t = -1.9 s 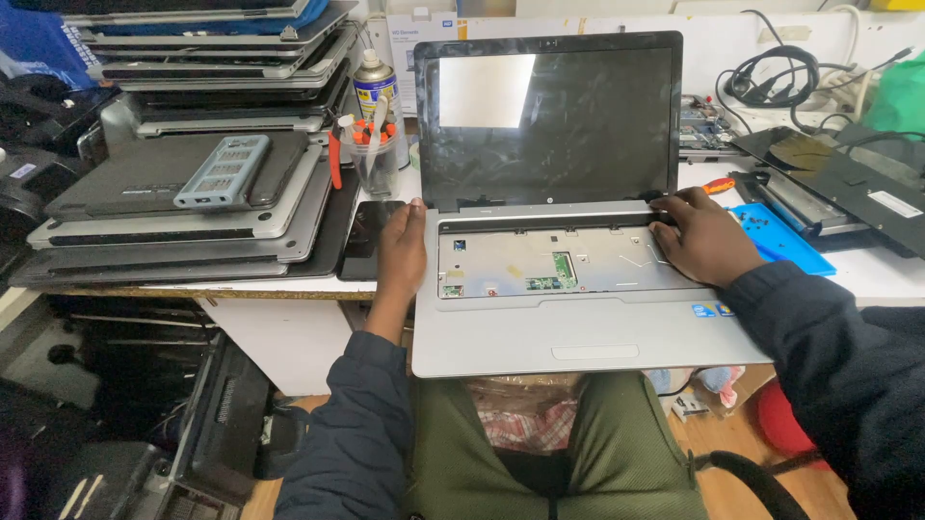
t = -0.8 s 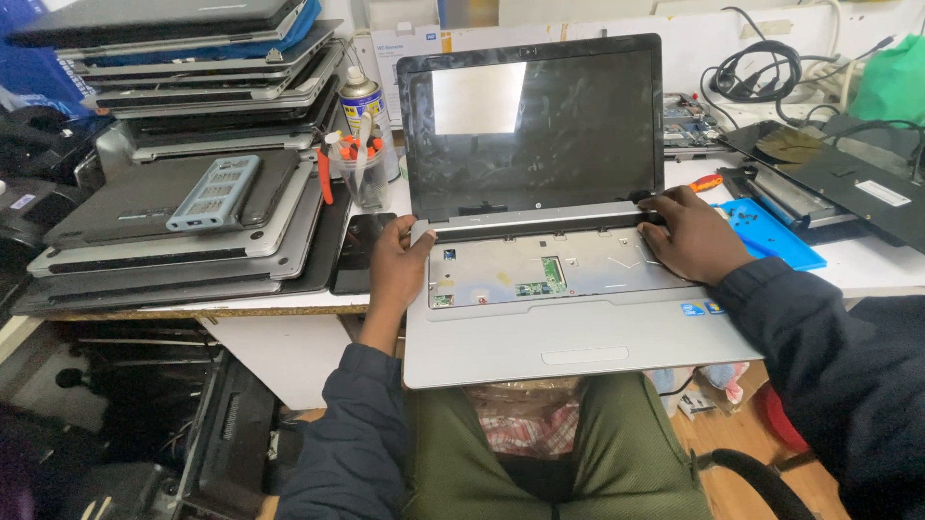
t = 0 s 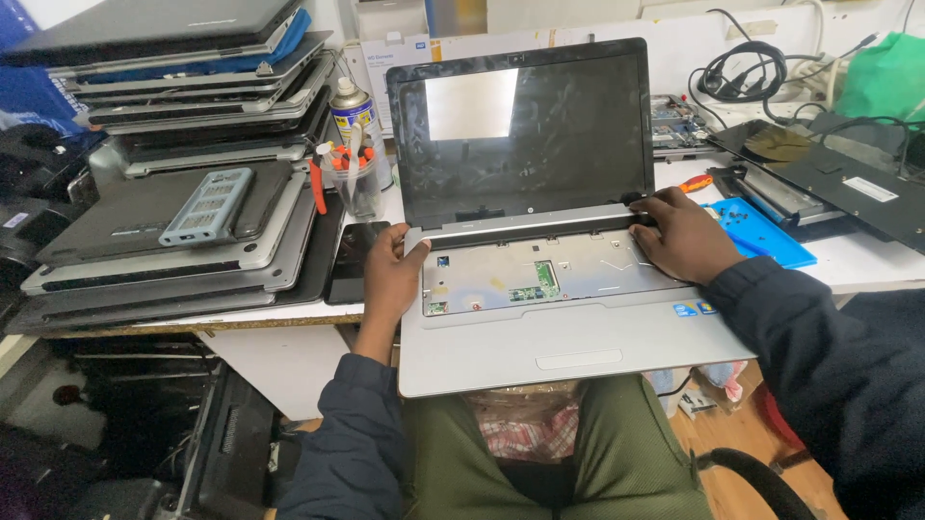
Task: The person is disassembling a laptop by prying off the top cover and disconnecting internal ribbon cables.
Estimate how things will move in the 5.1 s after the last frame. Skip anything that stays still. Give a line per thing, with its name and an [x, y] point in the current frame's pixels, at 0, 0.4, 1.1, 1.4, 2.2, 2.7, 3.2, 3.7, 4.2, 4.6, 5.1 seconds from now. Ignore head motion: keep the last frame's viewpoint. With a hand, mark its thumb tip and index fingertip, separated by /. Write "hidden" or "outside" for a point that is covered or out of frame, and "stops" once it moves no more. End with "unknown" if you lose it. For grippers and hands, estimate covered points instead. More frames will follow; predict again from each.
silver HP laptop without keyboard: [535, 231] [535, 232] [536, 232] [535, 232] [534, 231] [535, 232] [549, 222] [553, 204] [553, 208] [546, 214] [549, 205]
black charger plug with cable: hidden hidden [675, 202] [675, 201] [674, 202] [699, 198] [732, 193] [759, 164] [760, 168] stops
left hand: [424, 240]/[404, 227] [425, 241]/[405, 226] [428, 243]/[407, 228] [429, 244]/[407, 228] [432, 247]/[408, 229] [454, 229]/[408, 215] [483, 222]/[438, 212] [458, 225]/[443, 218] [455, 224]/[417, 211] [458, 222]/[432, 214] [462, 222]/[443, 218]
right hand: [634, 227]/[634, 208] [636, 228]/[634, 207] [650, 225]/[660, 193] [651, 222]/[661, 190] [646, 226]/[655, 199] [645, 212]/[660, 192] [725, 172]/[694, 159] [779, 186]/[737, 134] [753, 204]/[739, 161] [733, 219]/[736, 163] [728, 223]/[740, 166]

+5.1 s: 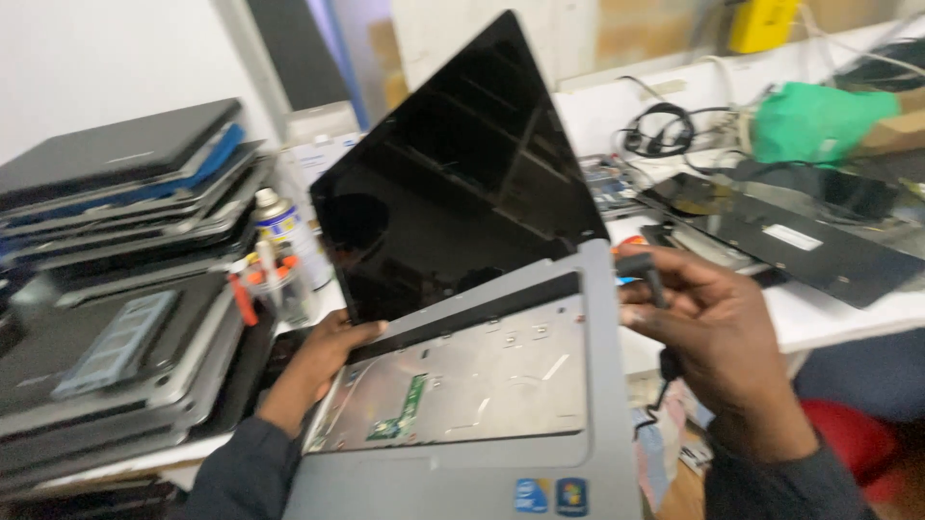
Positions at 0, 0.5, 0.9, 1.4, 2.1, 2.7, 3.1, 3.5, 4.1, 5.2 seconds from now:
left hand: [382, 325]/[369, 319] [384, 326]/[347, 331] [384, 326]/[361, 317] [384, 327]/[365, 318] [384, 326]/[348, 314] [384, 327]/[346, 315] [384, 326]/[347, 315] [384, 328]/[371, 322] [384, 327]/[344, 315] [382, 326]/[360, 315]
right hand: [618, 322]/[621, 259] [620, 320]/[622, 255] [620, 322]/[624, 256] [627, 318]/[627, 257] [630, 316]/[629, 257] [630, 319]/[631, 261] [630, 316]/[632, 257] [626, 319]/[629, 255] [642, 290]/[625, 260] [645, 277]/[621, 259]

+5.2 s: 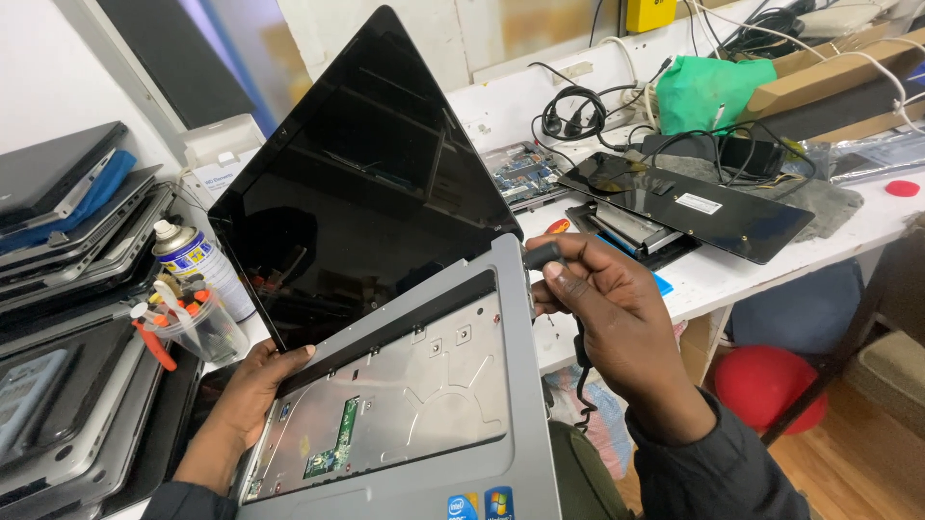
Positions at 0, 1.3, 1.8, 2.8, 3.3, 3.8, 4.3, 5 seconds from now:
silver HP laptop without keyboard: [387, 321] [389, 334] [392, 335] [418, 329] [425, 333] [418, 341] [419, 345] [421, 336]
black charger plug with cable: [543, 256] [562, 252] [560, 258] [554, 263] [558, 270] [561, 276] stops
left hand: [308, 351]/[286, 342] [304, 357]/[295, 353] [310, 356]/[293, 347] [305, 367]/[281, 347] stops
right hand: [550, 267]/[528, 252] [565, 267]/[546, 243] [566, 268]/[553, 256] [555, 276]/[543, 251] [544, 288]/[534, 276] [559, 278]/[552, 275] [574, 292]/[546, 281] [576, 290]/[555, 277]

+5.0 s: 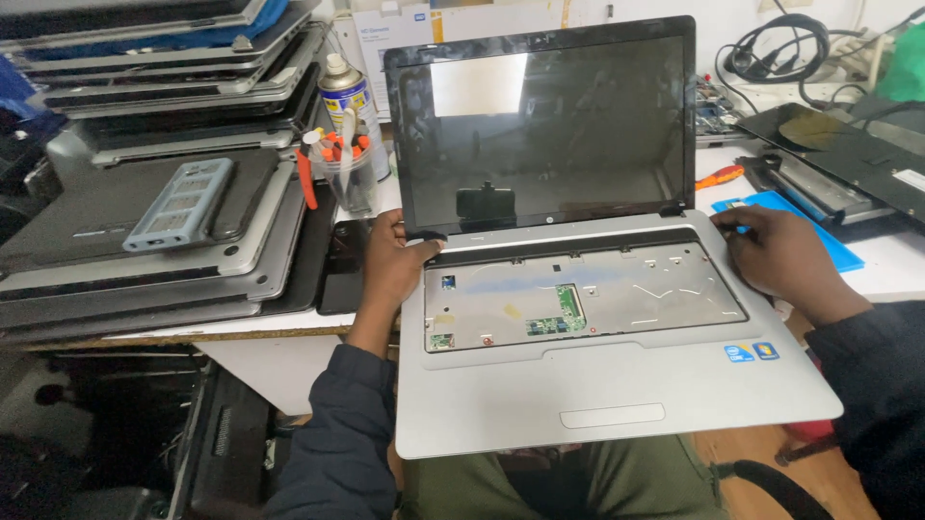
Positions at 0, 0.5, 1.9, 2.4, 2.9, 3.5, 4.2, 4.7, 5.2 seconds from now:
black charger plug with cable: [727, 228] [728, 227] [727, 229] [728, 232] [792, 222] hidden hidden hidden hidden
left hand: [442, 241]/[415, 214] [442, 241]/[417, 214] [441, 243]/[410, 213] [441, 243]/[410, 213] [441, 244]/[409, 214] [438, 243]/[422, 217] [442, 381]/[405, 321] [440, 392]/[417, 338] [441, 307]/[432, 254]
right hand: [738, 240]/[714, 223] [738, 238]/[714, 224] [737, 239]/[712, 224] [741, 238]/[711, 222] [790, 232]/[777, 204] [779, 486]/[775, 475] [872, 387]/[870, 368] [762, 379]/[739, 344] [515, 292]/[502, 289]

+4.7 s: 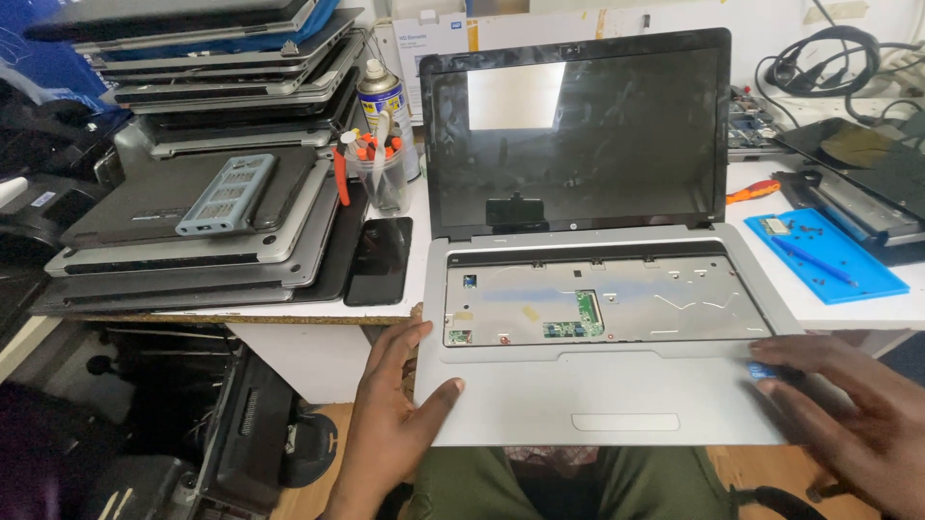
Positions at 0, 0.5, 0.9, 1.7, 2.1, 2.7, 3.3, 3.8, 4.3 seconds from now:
left hand: [453, 379]/[434, 328] [459, 300]/[453, 249] [435, 301]/[444, 260] [431, 300]/[440, 261] [432, 298]/[440, 260] [444, 338]/[430, 290] [468, 439]/[423, 349] [462, 435]/[419, 369] [459, 431]/[420, 375]
right hand: [776, 389]/[755, 353] [530, 290]/[518, 286] [471, 284]/[475, 284] [478, 270]/[482, 275] [484, 266]/[487, 266] [640, 264]/[624, 278] [558, 282]/[532, 276] [832, 426]/[837, 320] [810, 438]/[805, 335]

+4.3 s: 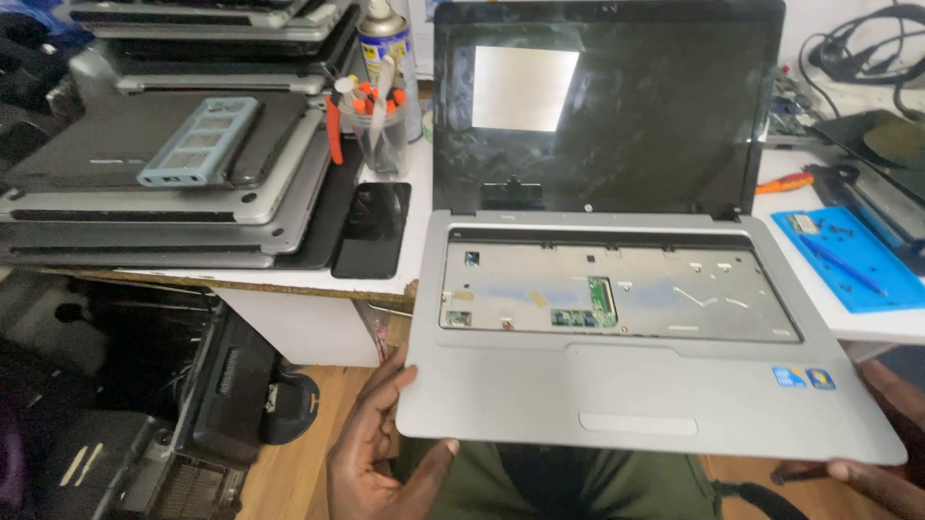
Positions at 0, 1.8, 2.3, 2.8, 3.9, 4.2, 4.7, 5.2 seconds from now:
silver HP laptop without keyboard: [600, 235] hidden hidden [582, 231] stops
right hand: [821, 460]/[827, 350] outside [878, 269]/[862, 251] [838, 466]/[832, 396] [828, 465]/[827, 406] [826, 465]/[823, 409] [825, 465]/[822, 401] [837, 467]/[822, 400]

